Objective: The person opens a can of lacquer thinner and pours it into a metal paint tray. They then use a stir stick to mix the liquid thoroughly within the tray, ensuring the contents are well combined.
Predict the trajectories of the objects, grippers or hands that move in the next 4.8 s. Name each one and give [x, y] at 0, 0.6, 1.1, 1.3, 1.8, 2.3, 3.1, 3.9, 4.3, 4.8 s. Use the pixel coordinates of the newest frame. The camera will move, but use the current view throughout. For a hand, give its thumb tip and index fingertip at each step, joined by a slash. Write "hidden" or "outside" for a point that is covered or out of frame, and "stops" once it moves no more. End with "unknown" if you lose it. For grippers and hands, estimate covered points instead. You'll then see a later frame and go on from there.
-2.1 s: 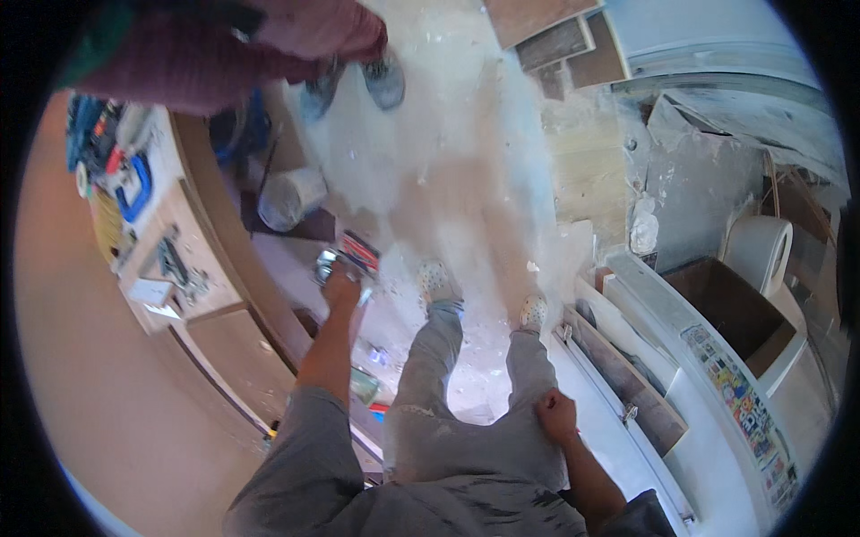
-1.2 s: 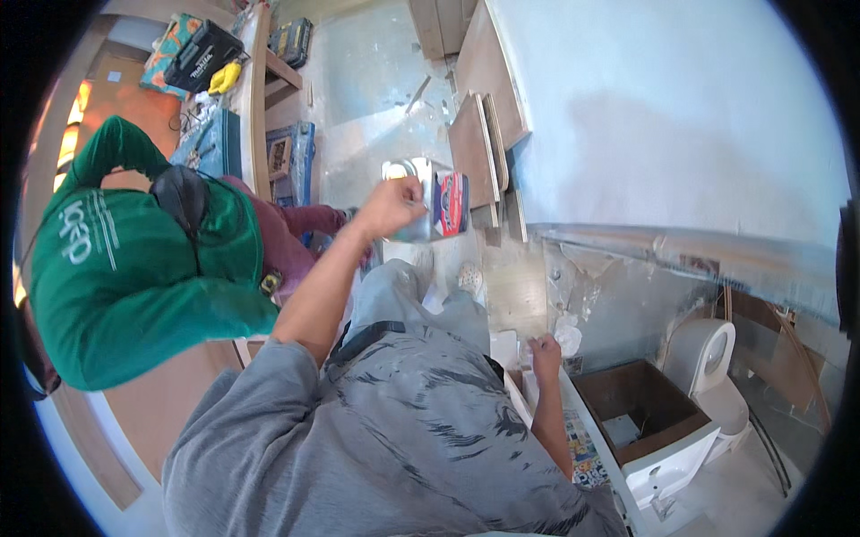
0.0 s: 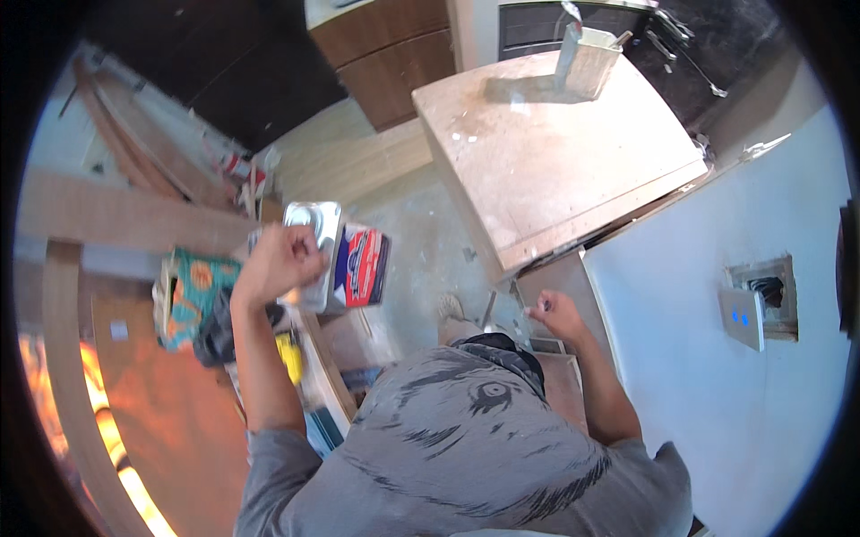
lacquer thinner can: [339, 260] [357, 90] [482, 83] [497, 92] [500, 86] [509, 111] [476, 110] [520, 31] [539, 41] [547, 34]
cut-open metal paint tin: [587, 64] [587, 64] [587, 64] [587, 64] [587, 64] [588, 58] [577, 52] [578, 44] stops
left hand: [322, 257]/[306, 267] [360, 102]/[367, 95] [504, 66]/[502, 69] [523, 75]/[521, 80] [502, 50]/[511, 55] [601, 34]/[598, 42] [589, 19]/[604, 38] [494, 24]/[517, 52] [503, 31]/[501, 43] [509, 28]/[507, 37]
right hand: [528, 311]/[544, 314] [377, 157]/[405, 126] [447, 100]/[507, 105] [479, 103]/[535, 113] [477, 99]/[515, 132] [480, 102]/[511, 135] [461, 90]/[458, 123] [499, 10]/[530, 47] [524, 15]/[569, 49] [539, 11]/[587, 42]

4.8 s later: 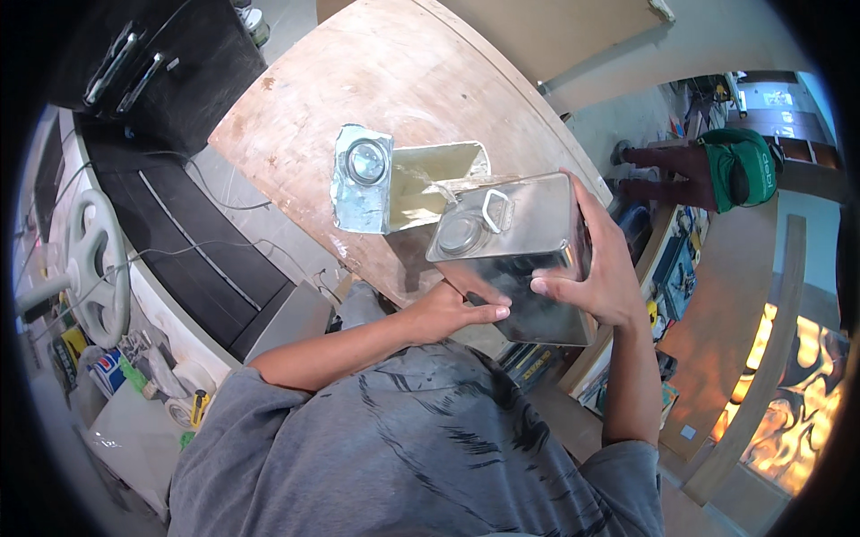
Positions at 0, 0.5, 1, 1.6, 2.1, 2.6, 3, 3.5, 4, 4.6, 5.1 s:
lacquer thinner can: [516, 248] [530, 253] [547, 258] [547, 253] [565, 263] [588, 307] [563, 331] [520, 329] [504, 326] stops
wide scraper with wooden handle: [159, 376] [159, 376] [159, 376] [159, 376] [159, 376] [159, 376] [159, 376] [159, 376] [159, 376] [159, 376] [139, 384]
left hand: [505, 314]/[504, 308] [501, 319]/[498, 310] [509, 317]/[505, 307] [507, 314]/[501, 300] [514, 299]/[514, 244] [453, 258]/[442, 259] [409, 281]/[402, 244] [474, 305]/[468, 271] [470, 300]/[461, 299] [151, 307]/[160, 305] [126, 345]/[132, 342]
right hand: [537, 283]/[568, 176] [539, 288]/[571, 180] [551, 292]/[595, 184] [553, 284]/[593, 175] [571, 306]/[615, 215] [567, 327]/[617, 298] [541, 350]/[586, 321] [500, 351]/[556, 299] [498, 349]/[549, 313] [558, 341]/[581, 309] [599, 316]/[626, 291]

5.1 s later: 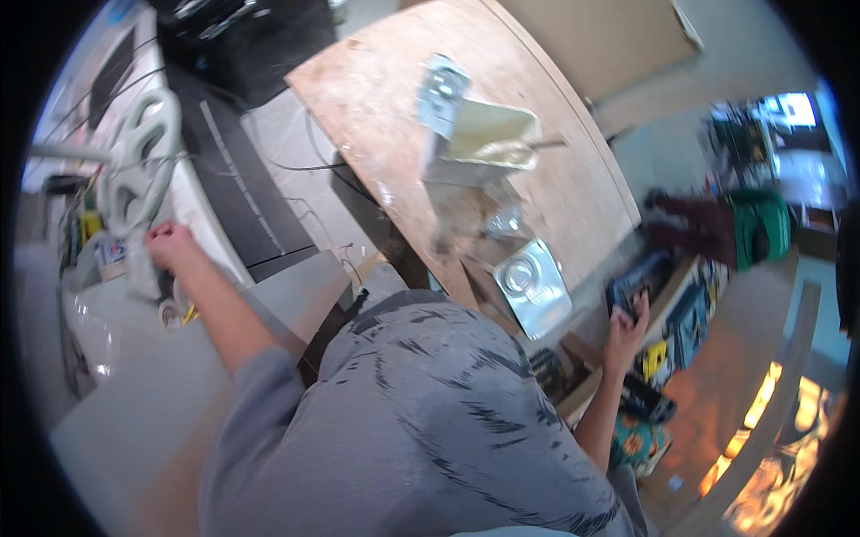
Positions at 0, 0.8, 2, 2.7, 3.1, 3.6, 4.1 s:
lacquer thinner can: [527, 287] [526, 292] [532, 305] [531, 303] [529, 303] [525, 294] [519, 300]
wide scraper with wooden handle: [142, 268] [601, 287] [568, 300] [565, 283] [572, 295] [562, 405] [566, 398]
left hand: [143, 235]/[150, 233] [518, 274]/[509, 260] [529, 268]/[528, 251] [527, 271]/[521, 253] [528, 271]/[522, 251] [487, 301]/[543, 241] [485, 307]/[525, 246]
right hand: [615, 315]/[644, 296] [580, 288]/[583, 276] [574, 285]/[551, 261] [567, 285]/[554, 257] [582, 276]/[558, 260] [559, 390]/[562, 378] [559, 381]/[566, 372]

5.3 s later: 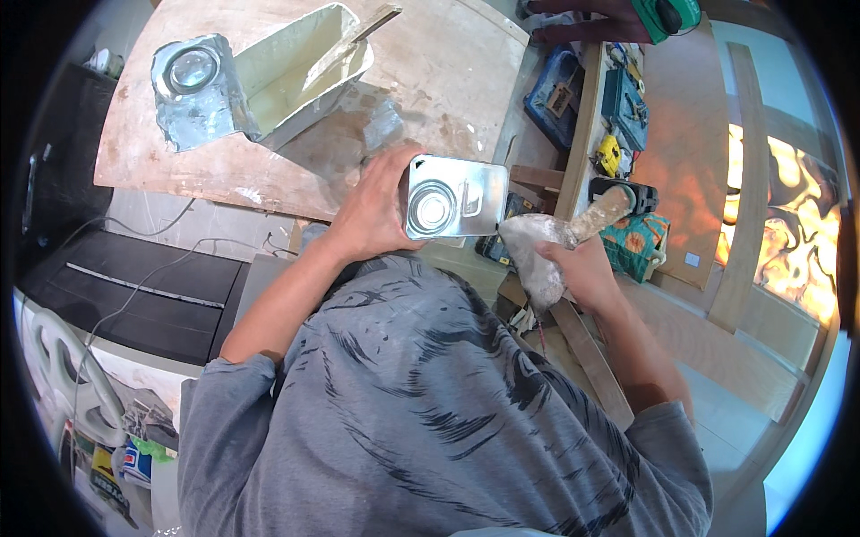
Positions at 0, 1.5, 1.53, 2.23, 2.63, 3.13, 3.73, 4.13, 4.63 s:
lacquer thinner can: [454, 199] [454, 224] [454, 224] [454, 224] [453, 203] [488, 194] [487, 212] [486, 197] [484, 182]
wide scraper with wooden handle: [558, 242] [486, 277] [401, 302] [172, 434] [159, 441] stops
left hand: [424, 231]/[424, 149] [409, 308]/[383, 254] [346, 338]/[299, 285] [115, 403]/[113, 375] [403, 234]/[394, 143] [458, 245]/[413, 192] [424, 249]/[389, 202] [218, 90]/[187, 86] [235, 110]/[222, 96]
right hand: [541, 240]/[545, 238] [534, 243]/[542, 175] [538, 232]/[543, 165] [554, 170]/[548, 143] [488, 246]/[481, 198] [474, 226]/[495, 161] [459, 253]/[513, 195] [463, 234]/[509, 183] [490, 226]/[518, 160]

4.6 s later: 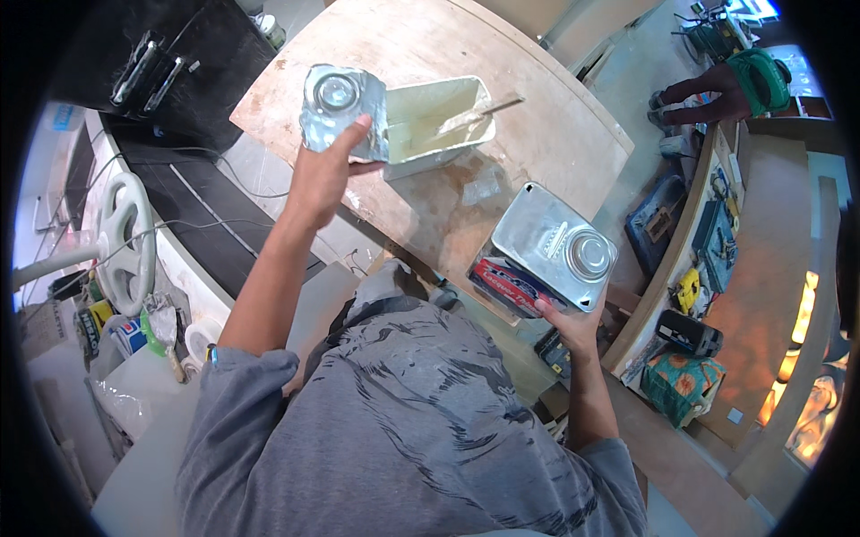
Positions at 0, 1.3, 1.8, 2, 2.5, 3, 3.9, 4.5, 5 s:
lacquer thinner can: [544, 258] [500, 219] [503, 228] [506, 231] [520, 236] [527, 241] [516, 239] [498, 229] [492, 232]
cut-open metal paint tin: [417, 124] [426, 163] [427, 165] [428, 164] [429, 160] [427, 159] [435, 159] [418, 161] [414, 156]
left hand: [366, 116]/[361, 104] [363, 170]/[378, 164] [368, 174]/[381, 169] [368, 175]/[382, 169] [374, 172]/[387, 167] [374, 170]/[390, 161] [379, 176]/[390, 171] [369, 176]/[372, 159] [364, 169]/[370, 153]
right hand: [539, 303]/[586, 253] [529, 279]/[584, 170] [527, 285]/[584, 184] [529, 289]/[588, 190] [536, 286]/[591, 200] [541, 290]/[589, 208] [532, 286]/[583, 192] [525, 287]/[583, 178] [517, 299]/[572, 197]

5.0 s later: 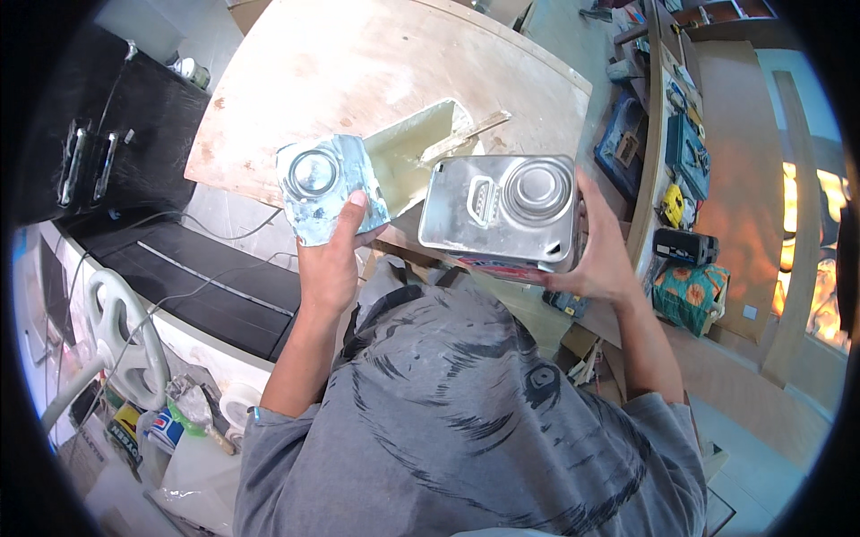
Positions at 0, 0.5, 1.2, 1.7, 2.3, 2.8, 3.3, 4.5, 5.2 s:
lacquer thinner can: [501, 217] [542, 179] [552, 162] [557, 169] stops
cut-open metal paint tin: [396, 161] [382, 153] [371, 150] [374, 145] [370, 156] [376, 145] [376, 153] [375, 155] [379, 146]
wooden stir stick: [468, 136] [468, 136] [468, 136] [468, 136] [357, 110] [394, 119] [372, 108] [378, 105] [397, 133]
left hand: [357, 193]/[354, 173] [315, 162]/[310, 151] [299, 149]/[301, 144] [308, 136]/[319, 150] [311, 89]/[324, 92] [316, 93]/[339, 107] stops
right hand: [541, 273]/[565, 163] [542, 224]/[590, 177] [540, 193]/[595, 175] [468, 182]/[481, 122] [327, 118]/[351, 136] [388, 96]/[406, 139] [359, 78]/[369, 114] [347, 91]/[347, 106] [390, 63]/[390, 100]

